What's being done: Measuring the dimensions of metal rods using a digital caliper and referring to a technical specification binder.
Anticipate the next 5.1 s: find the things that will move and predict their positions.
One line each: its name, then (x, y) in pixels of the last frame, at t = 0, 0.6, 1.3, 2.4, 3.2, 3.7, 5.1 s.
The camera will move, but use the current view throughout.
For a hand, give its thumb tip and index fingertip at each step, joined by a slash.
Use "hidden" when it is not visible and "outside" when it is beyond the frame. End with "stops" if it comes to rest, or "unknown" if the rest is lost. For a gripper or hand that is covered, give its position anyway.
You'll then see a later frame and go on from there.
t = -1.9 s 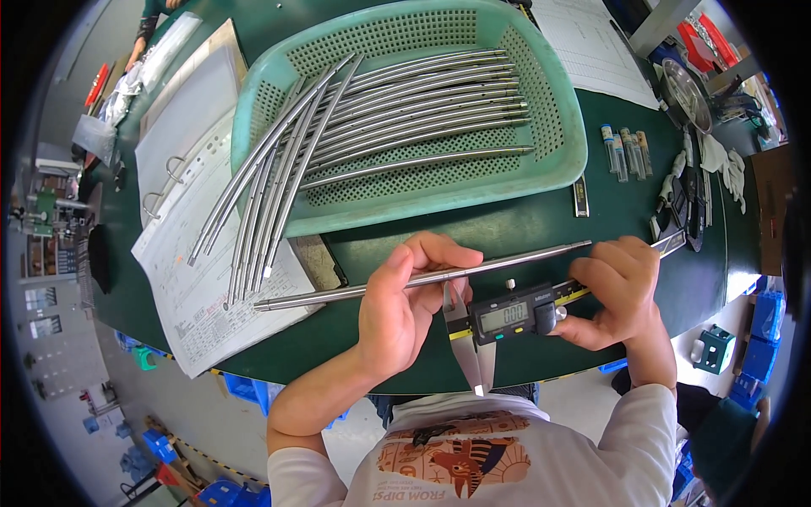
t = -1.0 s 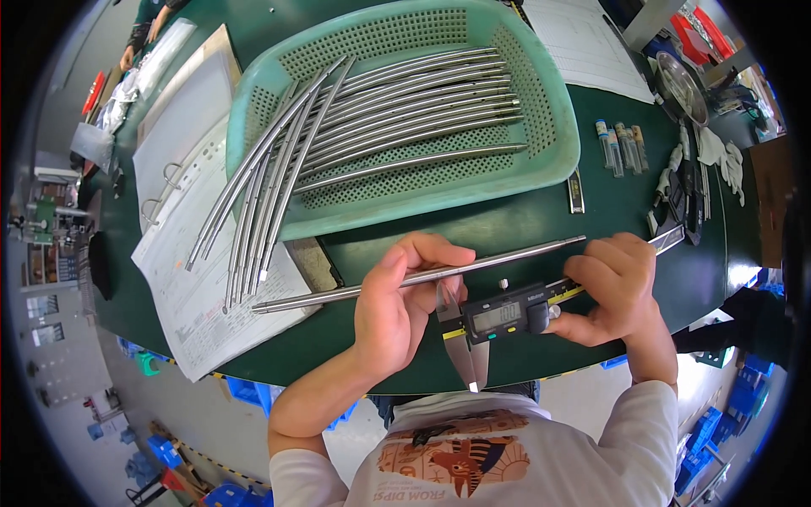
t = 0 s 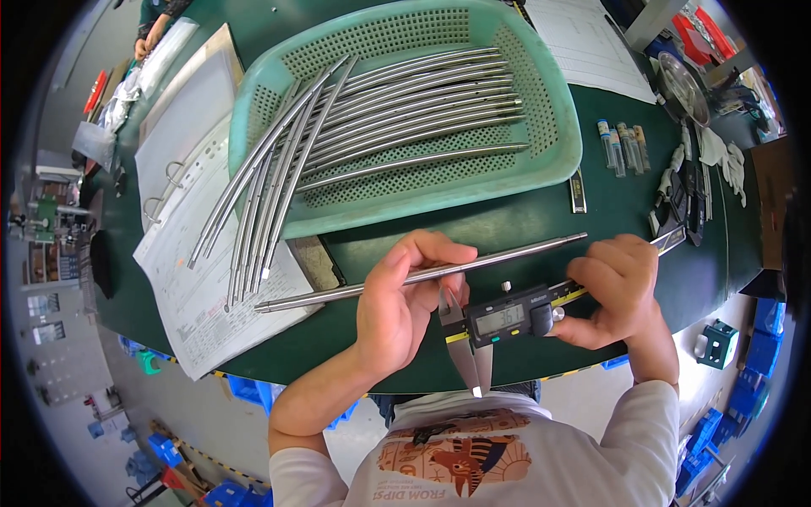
steel rod: (423, 275) (421, 278) (421, 277) (434, 286) (435, 283) (434, 283) (441, 287)
digital caliper: (536, 308) (534, 305) (532, 304) (527, 313) stops
left hand: (391, 244)/(463, 262) (401, 252)/(467, 262) (403, 251)/(473, 260) (375, 241)/(491, 263) (380, 244)/(491, 266) (386, 241)/(492, 262) (399, 244)/(503, 265)
right hand: (545, 321)/(585, 279) (542, 320)/(580, 277) (549, 317)/(573, 273) (535, 327)/(576, 282) (542, 323)/(565, 277) (534, 329)/(573, 287) (529, 331)/(569, 286)

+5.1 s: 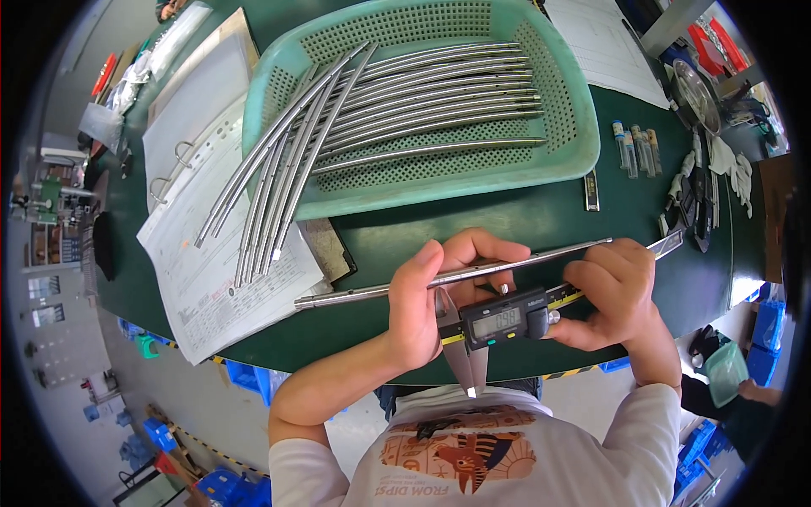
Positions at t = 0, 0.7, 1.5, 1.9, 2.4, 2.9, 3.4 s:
steel rod: (456, 275) (456, 274) (462, 270) (470, 270) (280, 379) (249, 381) (251, 376)
digital caliper: (533, 311) (533, 309) (536, 307) (572, 301) (530, 329) (526, 322) (520, 327)
left hand: (417, 229)/(517, 257) (424, 228)/(519, 255) (430, 226)/(524, 256) (459, 239)/(526, 252) (241, 402)/(312, 363) (211, 381)/(287, 382) (211, 386)/(285, 380)
right hand: (539, 325)/(581, 282) (544, 324)/(574, 278) (552, 317)/(576, 276) (561, 318)/(597, 273) (521, 350)/(552, 317) (501, 341)/(541, 316) (505, 346)/(534, 304)

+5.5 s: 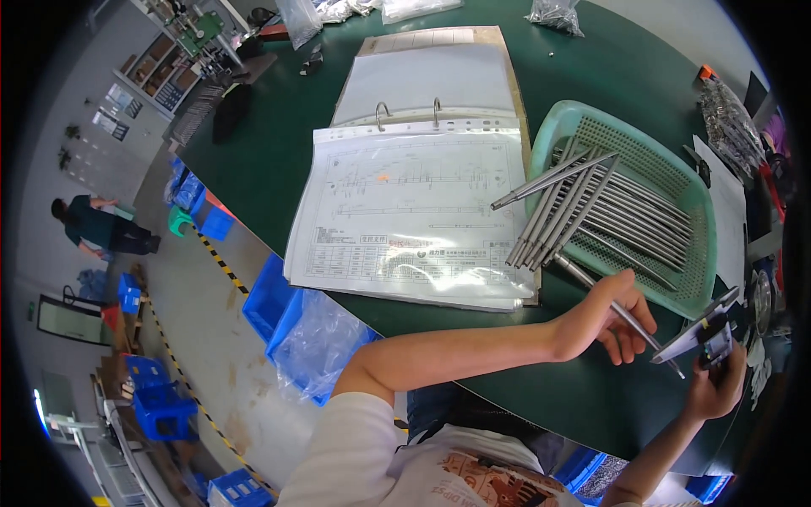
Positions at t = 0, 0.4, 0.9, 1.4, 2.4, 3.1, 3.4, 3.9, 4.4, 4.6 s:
steel rod: (626, 316) (595, 324) (587, 339) (585, 338) (586, 342) (594, 342) (599, 340) (608, 341) stops
digital caliper: (718, 351) (696, 340) (667, 342) (661, 342) (658, 341) (654, 337) (669, 341) (677, 337) stops
left hand: (628, 263)/(647, 333) (599, 283)/(616, 340) (587, 289)/(606, 353) (585, 296)/(609, 355) (583, 287)/(606, 359) (588, 292)/(606, 357) (606, 298)/(619, 355) (619, 304)/(627, 360) stops
right hand: (704, 360)/(729, 339) (679, 345)/(704, 320) (655, 352)/(684, 319) (648, 354)/(677, 324) (648, 353)/(678, 332) (646, 351)/(673, 334) (657, 355)/(680, 334) (670, 351)/(687, 328) stops

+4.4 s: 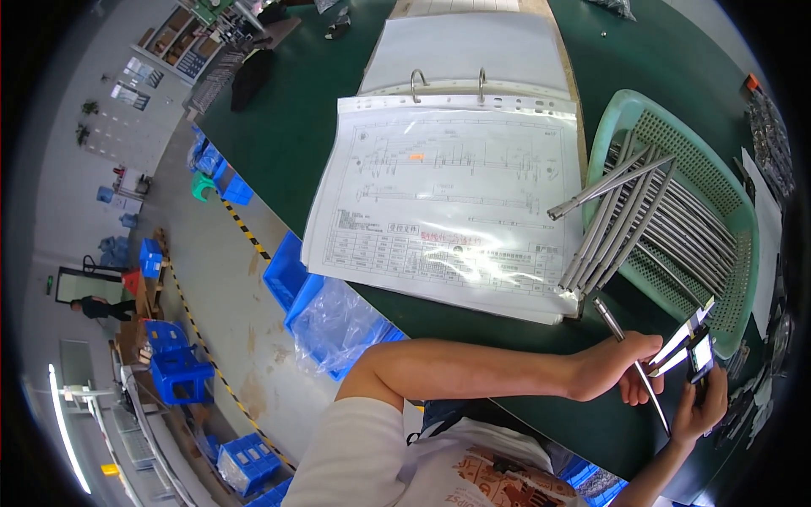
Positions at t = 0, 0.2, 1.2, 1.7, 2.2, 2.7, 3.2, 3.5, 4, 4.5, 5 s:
steel rod: (639, 368) (639, 367) (639, 367) (638, 367) (638, 367) (636, 374) (619, 353) (618, 368) (620, 371) stops
digital caliper: (703, 368) (704, 367) (703, 364) (700, 365) (700, 364) (698, 372) (696, 380) (684, 375) (679, 378) stops
right hand: (691, 384)/(711, 363) (692, 383)/(712, 362) (691, 381)/(709, 360) (689, 384)/(712, 359) (688, 383)/(712, 359) (686, 390)/(711, 368) (683, 383)/(710, 374) (672, 383)/(702, 382) (666, 385)/(698, 383) (665, 384)/(699, 383) (666, 383)/(694, 388)

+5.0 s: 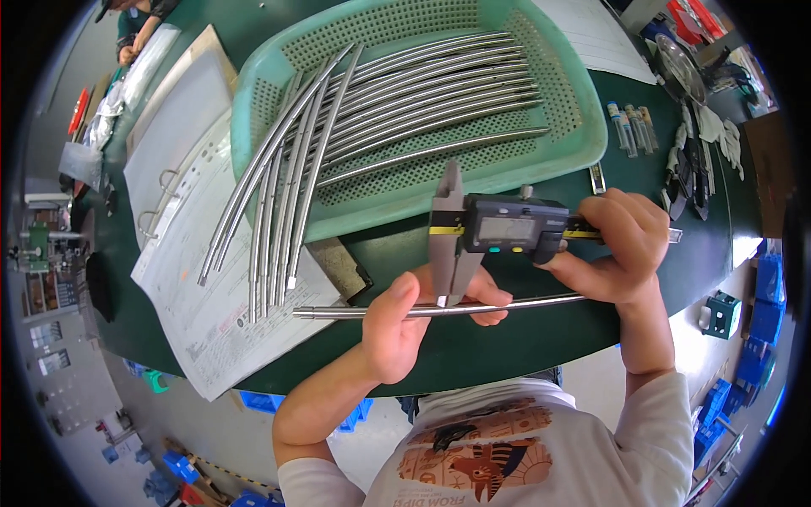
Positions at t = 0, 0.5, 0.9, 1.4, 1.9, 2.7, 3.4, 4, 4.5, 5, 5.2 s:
steel rod: (442, 311) (442, 300) (448, 299) (449, 299) (444, 299) (484, 279) (533, 281) (493, 287) (453, 293) (460, 292) (465, 282)
digital caliper: (546, 231) (573, 218) (578, 235) (578, 236) (570, 235) (633, 167) (569, 51) (555, 61) (607, 218) (582, 222) (582, 215)
left hand: (401, 271)/(502, 301) (409, 282)/(475, 292) (424, 283)/(457, 290) (426, 285)/(461, 290) (423, 286)/(460, 290) (501, 273)/(514, 277) (549, 277)/(542, 271) (523, 282)/(536, 282) (423, 285)/(462, 284) (419, 290)/(457, 282) (425, 283)/(462, 277)
right hand: (544, 248)/(590, 222) (575, 233)/(604, 200) (575, 242)/(612, 212) (574, 246)/(615, 217) (572, 245)/(613, 220) (633, 196)/(645, 168) (582, 74)/(594, 87) (558, 87)/(584, 69) (605, 232)/(627, 198) (583, 240)/(607, 204) (578, 234)/(602, 199)

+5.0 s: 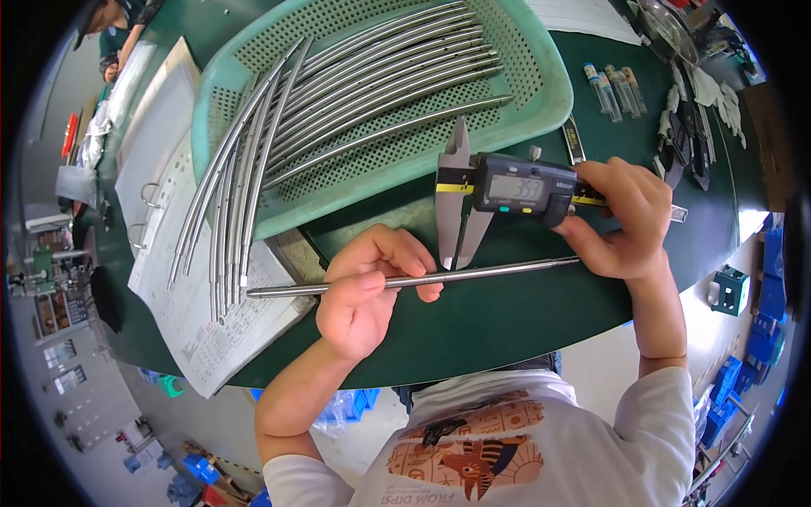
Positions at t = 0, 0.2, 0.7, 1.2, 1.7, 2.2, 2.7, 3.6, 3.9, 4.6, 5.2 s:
steel rod: (416, 280) (421, 269) (437, 237) (437, 222) (454, 231) (456, 228) (486, 274) (481, 254) (330, 280) (385, 225) (385, 239)
digital caliper: (554, 195) (555, 188) (634, 142) (696, 101) (687, 94) (676, 88) (662, 58) hidden (663, 23) (637, 84) (599, 116)
left hand: (369, 280)/(415, 269) (375, 272)/(420, 263) (431, 234)/(482, 226) (437, 219)/(480, 212) (454, 229)/(495, 219) (485, 244)/(498, 221) (524, 315)/(518, 311) (480, 298)/(509, 265) (260, 266)/(391, 231) (334, 210)/(443, 198) (352, 222)/(439, 221)
right hand: (557, 215)/(582, 173) (552, 209)/(577, 168) (636, 173)/(647, 137) (685, 138)/(692, 108) (682, 135)/(687, 111) (670, 135)/(675, 113) (655, 115)/(659, 86) outside (655, 65)/(654, 88) (644, 149)/(638, 128) (549, 158)/(596, 105)

